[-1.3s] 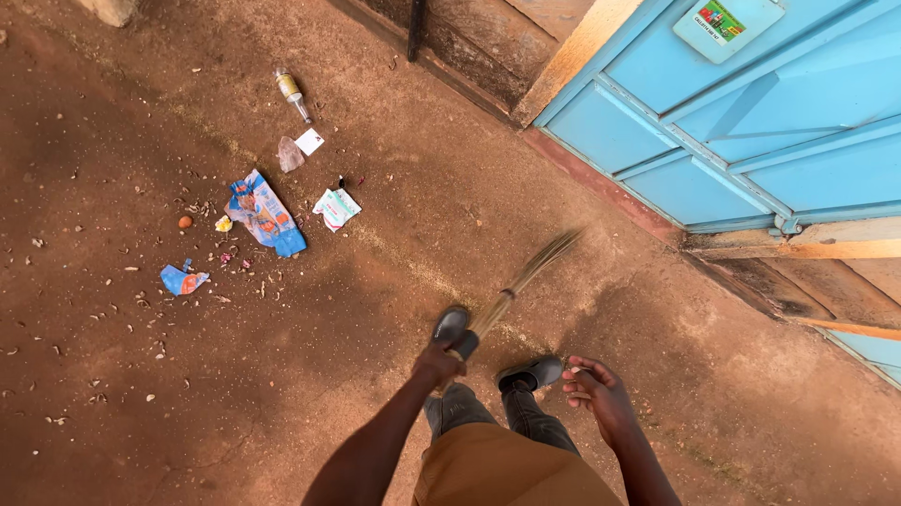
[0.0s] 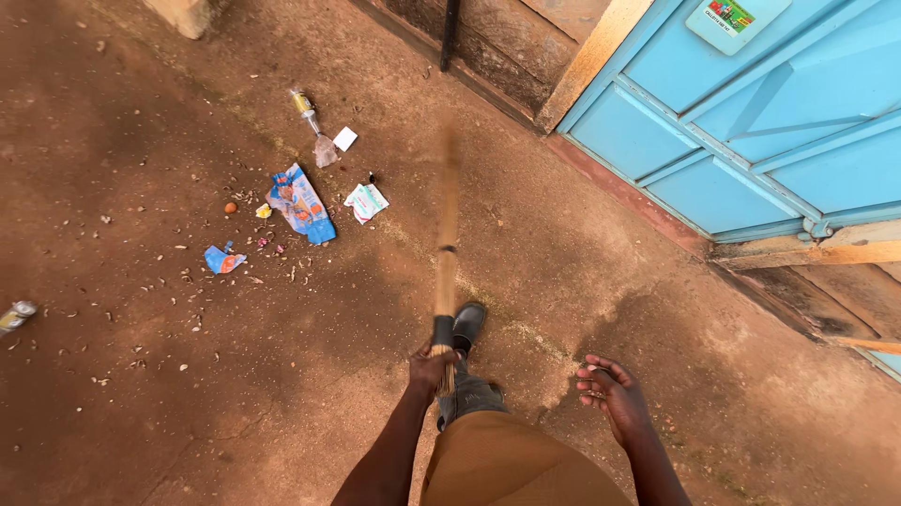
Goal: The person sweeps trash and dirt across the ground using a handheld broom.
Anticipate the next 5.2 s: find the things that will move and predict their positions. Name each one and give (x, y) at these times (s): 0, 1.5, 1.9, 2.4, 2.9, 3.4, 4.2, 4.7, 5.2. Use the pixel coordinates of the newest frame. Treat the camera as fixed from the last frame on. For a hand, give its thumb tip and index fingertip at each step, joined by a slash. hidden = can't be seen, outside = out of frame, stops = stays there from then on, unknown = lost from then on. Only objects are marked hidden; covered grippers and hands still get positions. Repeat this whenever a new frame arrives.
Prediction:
straw hand broom: (446, 256) (383, 272) (421, 289) (446, 308) (378, 292) (377, 277) (338, 297) (433, 329) (443, 347)
large blue and orange packet: (301, 204) (288, 215) (277, 216) (277, 216) (277, 216) (277, 216) (296, 188) stops
white and green wrapper: (366, 202) (281, 179) (253, 145) (261, 146) stops
pinkish clear plastic scrap: (325, 150) (282, 150) (273, 141) stops
tiny black tube: (372, 177) hidden (243, 121) (258, 132) stops
left hand: (455, 358)/(442, 337) (426, 375)/(411, 366) (421, 362)/(410, 356) (402, 406)/(388, 376) (403, 402)/(377, 386) (423, 361)/(402, 356) (400, 357)/(398, 359) (422, 394)/(416, 396) (405, 444)/(400, 434)
right hand: (594, 369)/(589, 359) (565, 409)/(558, 398) (550, 397)/(545, 384) (555, 412)/(548, 401) (548, 408)/(543, 396) (543, 414)/(538, 403) (547, 431)/(541, 421) (542, 442)/(538, 433) (535, 455)/(529, 448)

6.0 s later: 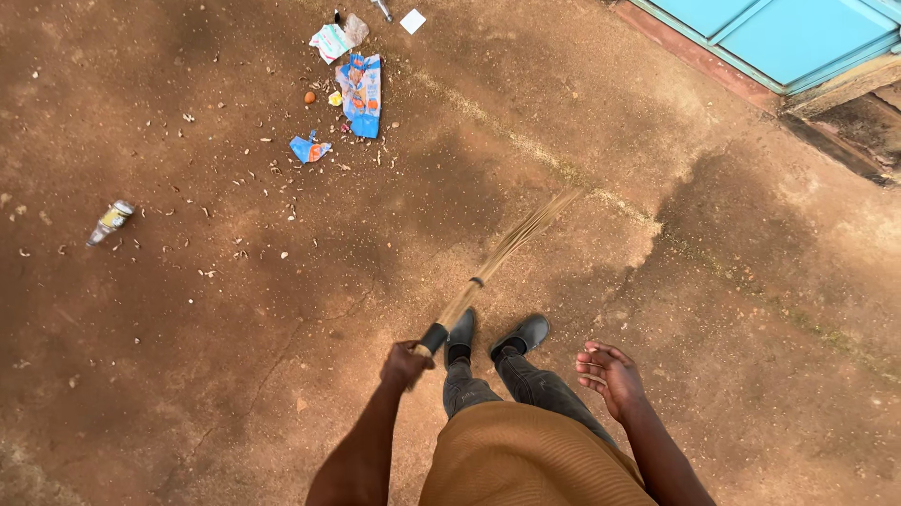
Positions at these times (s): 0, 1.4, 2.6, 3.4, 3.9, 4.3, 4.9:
straw hand broom: (476, 282) (501, 347) (373, 386) (306, 408) (290, 443) (380, 419) (331, 380)
left hand: (433, 365)/(420, 342) (445, 438)/(436, 405) (418, 500)/(407, 490) outside outside outside (361, 498)/(341, 482)
right hand: (595, 352)/(588, 346) (610, 428)/(602, 417) outside/(588, 503) outside outside outside outside

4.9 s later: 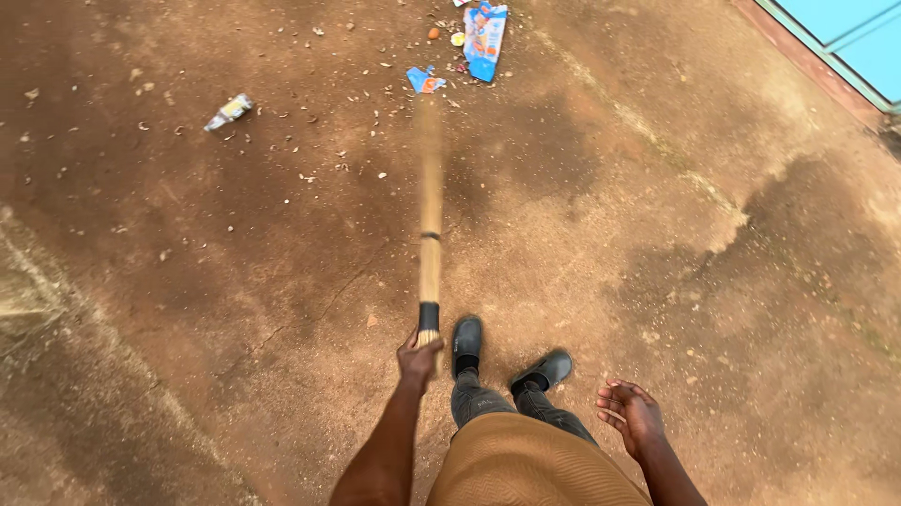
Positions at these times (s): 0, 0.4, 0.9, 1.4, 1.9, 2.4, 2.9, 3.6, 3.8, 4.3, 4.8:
straw hand broom: (431, 238) (348, 287) (406, 329) (312, 260) (358, 208) (429, 181) (406, 176) (396, 176) (443, 195) (359, 169) (341, 108)
left hand: (437, 341)/(417, 330) (343, 356)/(329, 355) (356, 416)/(344, 391) (369, 345)/(353, 344) (453, 279)/(438, 272) (451, 238)/(449, 235) (458, 248)/(459, 245) (470, 245)/(468, 240) (464, 236)/(461, 231) (440, 238)/(438, 232) (396, 253)/(394, 247)
right hand: (616, 388)/(611, 384) (596, 369)/(590, 363) (571, 358)/(565, 355) (512, 304)/(506, 306) (419, 275)/(422, 270) (503, 160)/(494, 159) (513, 140)/(486, 137) (501, 132)/(474, 132) (503, 128)/(493, 134) (464, 136)/(444, 135) (417, 127)/(416, 127)

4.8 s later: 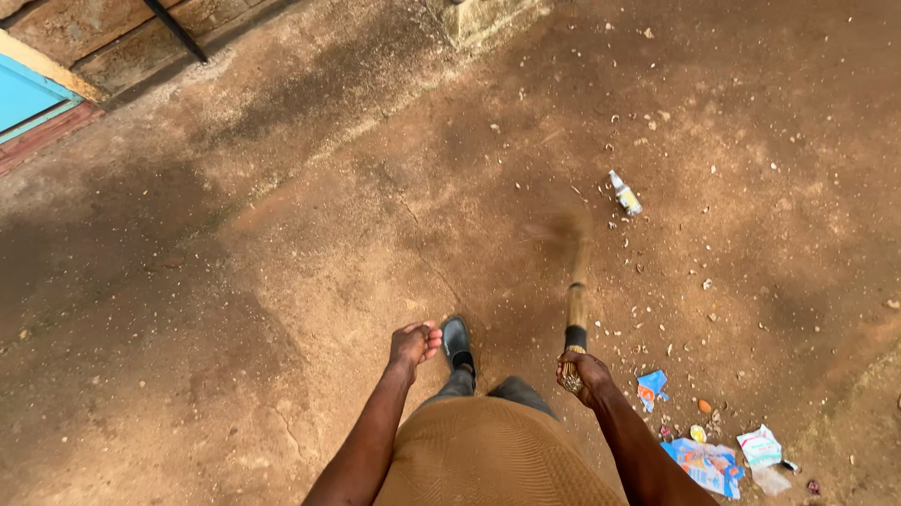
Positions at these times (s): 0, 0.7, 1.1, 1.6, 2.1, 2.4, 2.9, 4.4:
straw hand broom: (577, 287) (554, 258) (511, 242) (583, 204) (550, 206) (550, 176) (579, 169) (483, 133)
left hand: (429, 325)/(437, 324) (432, 311)/(439, 311) (447, 309)/(453, 308) (452, 300)/(456, 297) (460, 291)/(462, 287) (465, 300)/(466, 298) (468, 279)/(470, 276) (441, 161)/(447, 163)
right hand: (559, 360)/(560, 359) (557, 325)/(555, 327) (584, 320)/(579, 309) (563, 286)/(565, 284) (569, 261)/(565, 263) (558, 260)/(559, 255) (564, 224)/(566, 225) (514, 179)/(512, 179)

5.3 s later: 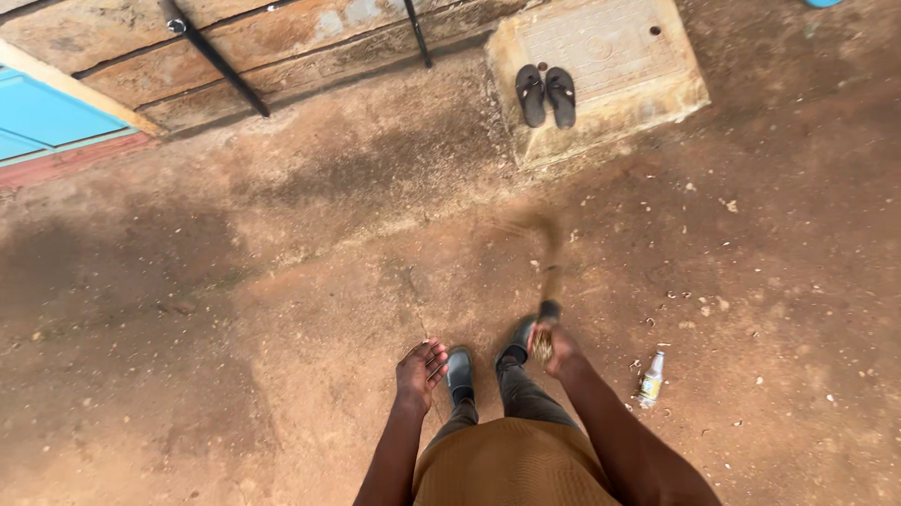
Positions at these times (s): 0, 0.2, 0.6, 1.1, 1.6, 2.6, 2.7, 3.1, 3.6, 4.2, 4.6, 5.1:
straw hand broom: (552, 268) (569, 244) (530, 260) (519, 275) (659, 289) (571, 272) (581, 286) (653, 235) (681, 225) (636, 249) (516, 195) (541, 240)
left hand: (426, 343)/(434, 342) (429, 344)/(436, 341) (434, 338)/(441, 337) (434, 339)/(439, 339) (453, 336)/(459, 336) (455, 305)/(459, 305) (461, 288)/(465, 289) (489, 229)/(492, 231) (526, 185)/(527, 190) (540, 152)/(539, 161) (537, 179)/(533, 186) (450, 212)/(443, 214)
right hand: (536, 322)/(533, 325) (524, 321)/(529, 319) (545, 324)/(545, 324) (565, 368)/(562, 360) (611, 364)/(611, 361) (609, 367)/(604, 358) (612, 361)/(607, 357) (605, 313)/(603, 312) (616, 279)/(615, 281) (563, 276)/(567, 285) (454, 238)/(459, 244) (455, 189)/(460, 198)

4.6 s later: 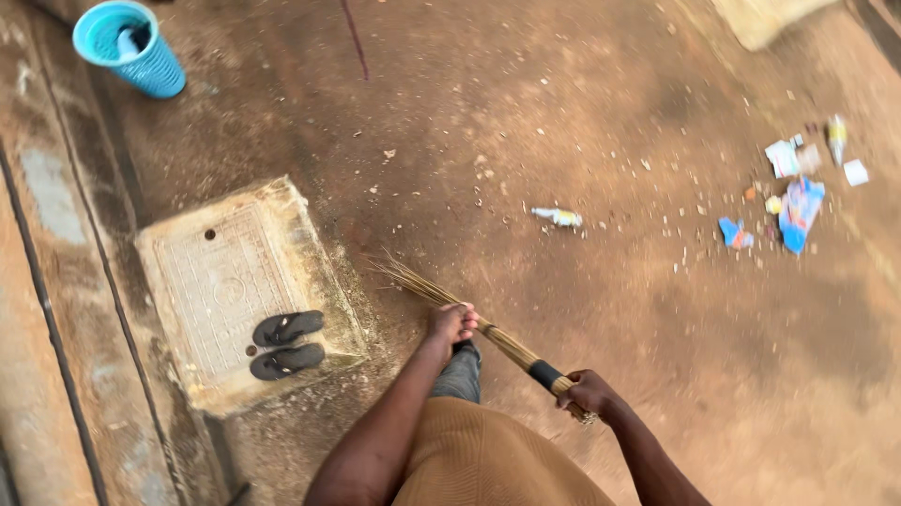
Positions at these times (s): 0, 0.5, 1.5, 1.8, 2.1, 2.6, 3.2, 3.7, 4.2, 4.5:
straw hand broom: (489, 329) (555, 305) (454, 338) (409, 262) (465, 295) (433, 210) (438, 226) (523, 325) (513, 243) (516, 287)
small bottle with yellow label: (559, 216) (559, 216) (559, 216) (559, 216) (559, 216) (559, 216) (559, 216) (559, 216) (582, 197) (592, 187)
left hand: (468, 306)/(473, 309) (535, 411)/(528, 415) (363, 353)/(369, 343) (358, 327)/(358, 323) (380, 347)/(388, 322) (433, 301)/(430, 295) (443, 300)/(439, 293) (449, 352)/(455, 329) (448, 318)/(447, 283) (448, 313)/(455, 301)
right hand: (562, 403)/(560, 393) (513, 409)/(514, 400) (472, 439)/(465, 430) (471, 421)/(468, 416) (481, 440)/(476, 433) (484, 438)/(480, 429) (507, 439)/(502, 431) (527, 437)/(520, 427) (547, 425)/(538, 415) (558, 392)/(551, 386)

